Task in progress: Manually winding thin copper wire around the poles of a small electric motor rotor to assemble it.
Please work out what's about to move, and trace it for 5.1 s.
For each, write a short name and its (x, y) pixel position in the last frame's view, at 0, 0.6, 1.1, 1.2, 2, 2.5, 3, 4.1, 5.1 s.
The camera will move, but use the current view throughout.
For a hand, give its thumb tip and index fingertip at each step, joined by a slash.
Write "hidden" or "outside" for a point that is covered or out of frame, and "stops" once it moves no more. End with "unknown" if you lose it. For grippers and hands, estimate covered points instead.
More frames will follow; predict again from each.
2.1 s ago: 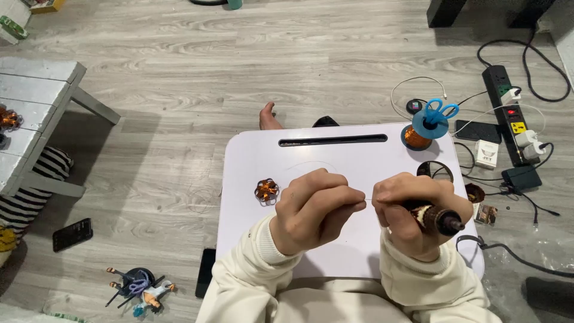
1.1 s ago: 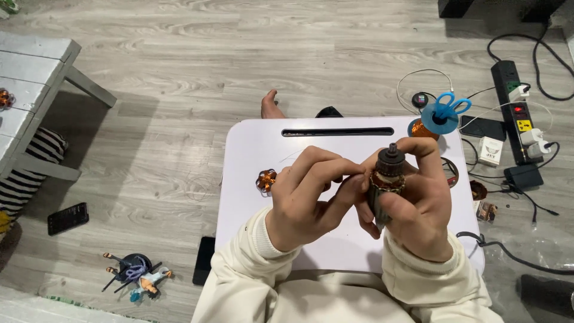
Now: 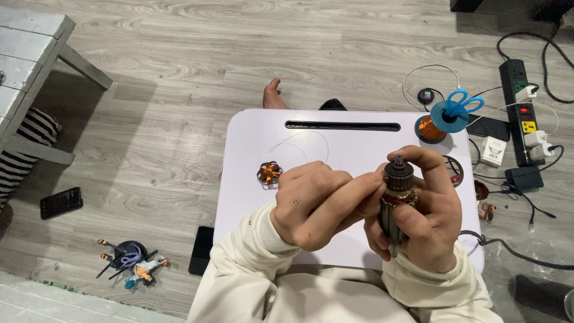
thin copper wire strand: (327, 148) (328, 150) (328, 149) (331, 151) (336, 153) (339, 154) (336, 156) (337, 158) (332, 164)
left hand: (381, 186)/(376, 174) (382, 187)/(377, 173) (382, 186)/(379, 175) (383, 189)/(380, 175) (385, 192)/(381, 181) (382, 190)/(383, 184) stops
right hand: (402, 205)/(400, 153) (403, 206)/(401, 153) (401, 208)/(402, 155) (402, 208)/(404, 155) (405, 218)/(406, 162) stops

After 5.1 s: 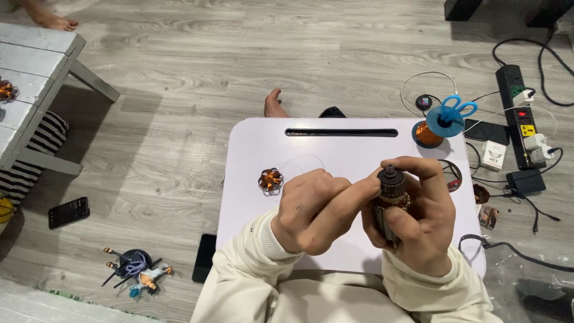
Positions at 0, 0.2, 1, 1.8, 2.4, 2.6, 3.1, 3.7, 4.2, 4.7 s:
thin copper wire strand: (323, 165) (328, 161) (331, 160) (333, 157) (326, 162) (324, 161) (323, 163) (320, 162) (322, 162) (325, 162)
left hand: (363, 181)/(373, 181) (372, 186)/(371, 179) (366, 188)/(361, 182) (360, 194)/(353, 188) (371, 200)/(372, 185) (371, 198)/(373, 190) (372, 198)/(378, 192) (369, 194)/(375, 189) (378, 200)/(376, 190) (376, 200)/(373, 188)
right hand: (392, 209)/(392, 165) (395, 208)/(390, 163) (408, 193)/(384, 171) (410, 190)/(370, 180) (414, 190)/(376, 184) (414, 189)/(375, 185) (413, 188)/(375, 179) (408, 188)/(373, 180) (409, 194)/(372, 181) (406, 196)/(372, 181)

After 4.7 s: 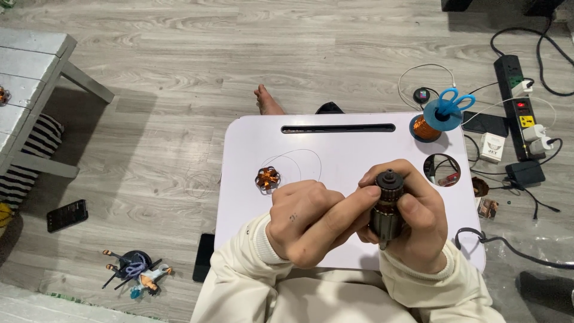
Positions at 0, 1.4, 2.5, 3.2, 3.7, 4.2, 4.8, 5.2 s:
dark metal motor rotor: (387, 206) (391, 195) (394, 200) (394, 204) (394, 205) (392, 208) (397, 208) (393, 212)
thin copper wire strand: (321, 164) (334, 170) (335, 164) (340, 161) (349, 161) (350, 161) (347, 159) (349, 167)
left hand: (374, 203)/(370, 191) (384, 206)/(386, 193) (385, 202)/(379, 195) (387, 205)/(381, 199) (387, 211)/(378, 196) (382, 214)/(373, 204) (383, 212)/(376, 196) (383, 222)/(377, 207)
right hand: (404, 198)/(370, 182) (391, 210)/(367, 187) (394, 211)/(374, 201) (398, 215)/(371, 205) (398, 215)/(369, 207) (398, 221)/(369, 214) (403, 217)/(373, 207) (396, 225)/(370, 214)

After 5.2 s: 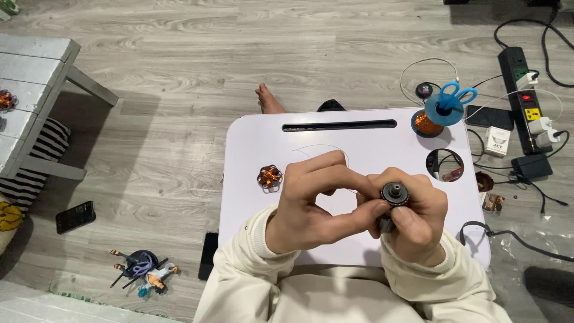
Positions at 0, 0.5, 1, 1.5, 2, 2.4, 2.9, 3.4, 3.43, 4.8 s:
dark metal motor rotor: (392, 201) (401, 205) (364, 193) (371, 165) (384, 167) (390, 171) (396, 176) (396, 178) (395, 178) (388, 190)
thin copper wire strand: (346, 157) (381, 189) (318, 144) (331, 152) (337, 152) stops
left hand: (381, 210)/(375, 195) (374, 194)/(365, 188) (358, 178)/(356, 172) (371, 172)/(370, 170) (375, 176)/(372, 174) (376, 180)/(371, 175) (375, 184)/(369, 178) (376, 188)/(369, 181) (376, 189)/(369, 181) (378, 194)/(369, 186)
right hand: (394, 214)/(370, 204) (401, 220)/(377, 208) (363, 191)/(379, 194) (351, 173)/(376, 159) (352, 172)/(386, 147) (355, 180)/(383, 155) (361, 190)/(405, 159) (370, 203)/(391, 163) (370, 203)/(387, 164) (395, 199)/(404, 166)

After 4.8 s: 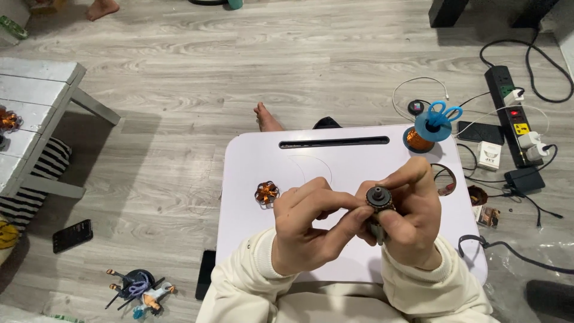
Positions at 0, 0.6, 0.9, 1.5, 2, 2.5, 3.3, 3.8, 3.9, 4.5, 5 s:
dark metal motor rotor: (378, 208) (380, 203) (383, 204) (382, 206) (382, 206) (381, 206) (362, 180) (369, 183) (369, 188) stops
left hand: (368, 213)/(359, 205) (372, 202)/(365, 195) (376, 208)/(367, 201) (374, 212)/(365, 204) (376, 213)/(367, 205) (374, 212)/(365, 204) (359, 193)/(347, 190) (365, 199)/(353, 192) (368, 200)/(353, 196) stops
right hand: (387, 217)/(392, 185) (389, 205)/(388, 177) (391, 208)/(394, 181) (391, 210)/(394, 182) (390, 214)/(394, 184) (389, 212)/(393, 183) (371, 188)/(372, 164) (378, 198)/(375, 171) (380, 203)/(384, 180) (380, 205)/(382, 176) (380, 206)/(384, 182)

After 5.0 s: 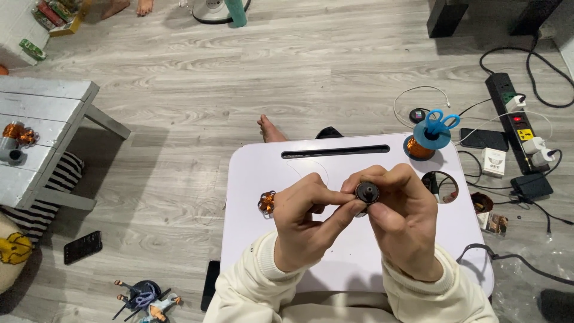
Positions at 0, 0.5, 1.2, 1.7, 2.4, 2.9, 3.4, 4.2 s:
dark metal motor rotor: (366, 196) (363, 194) (361, 188) (363, 185) (357, 194) (360, 204) (366, 204) (368, 208)
left hand: (361, 207)/(347, 205) (359, 206)/(347, 202) (357, 199)/(344, 198) (356, 198)/(341, 200) (353, 200)/(343, 199) (353, 199)/(343, 197) (362, 205)/(351, 196) (363, 210)/(351, 201)
right hand: (374, 211)/(375, 187) (371, 209)/(376, 189) (370, 198)/(369, 173) (373, 193)/(370, 174) (368, 201)/(365, 176) (367, 209)/(372, 187) (374, 211)/(384, 192) (382, 217)/(379, 189)

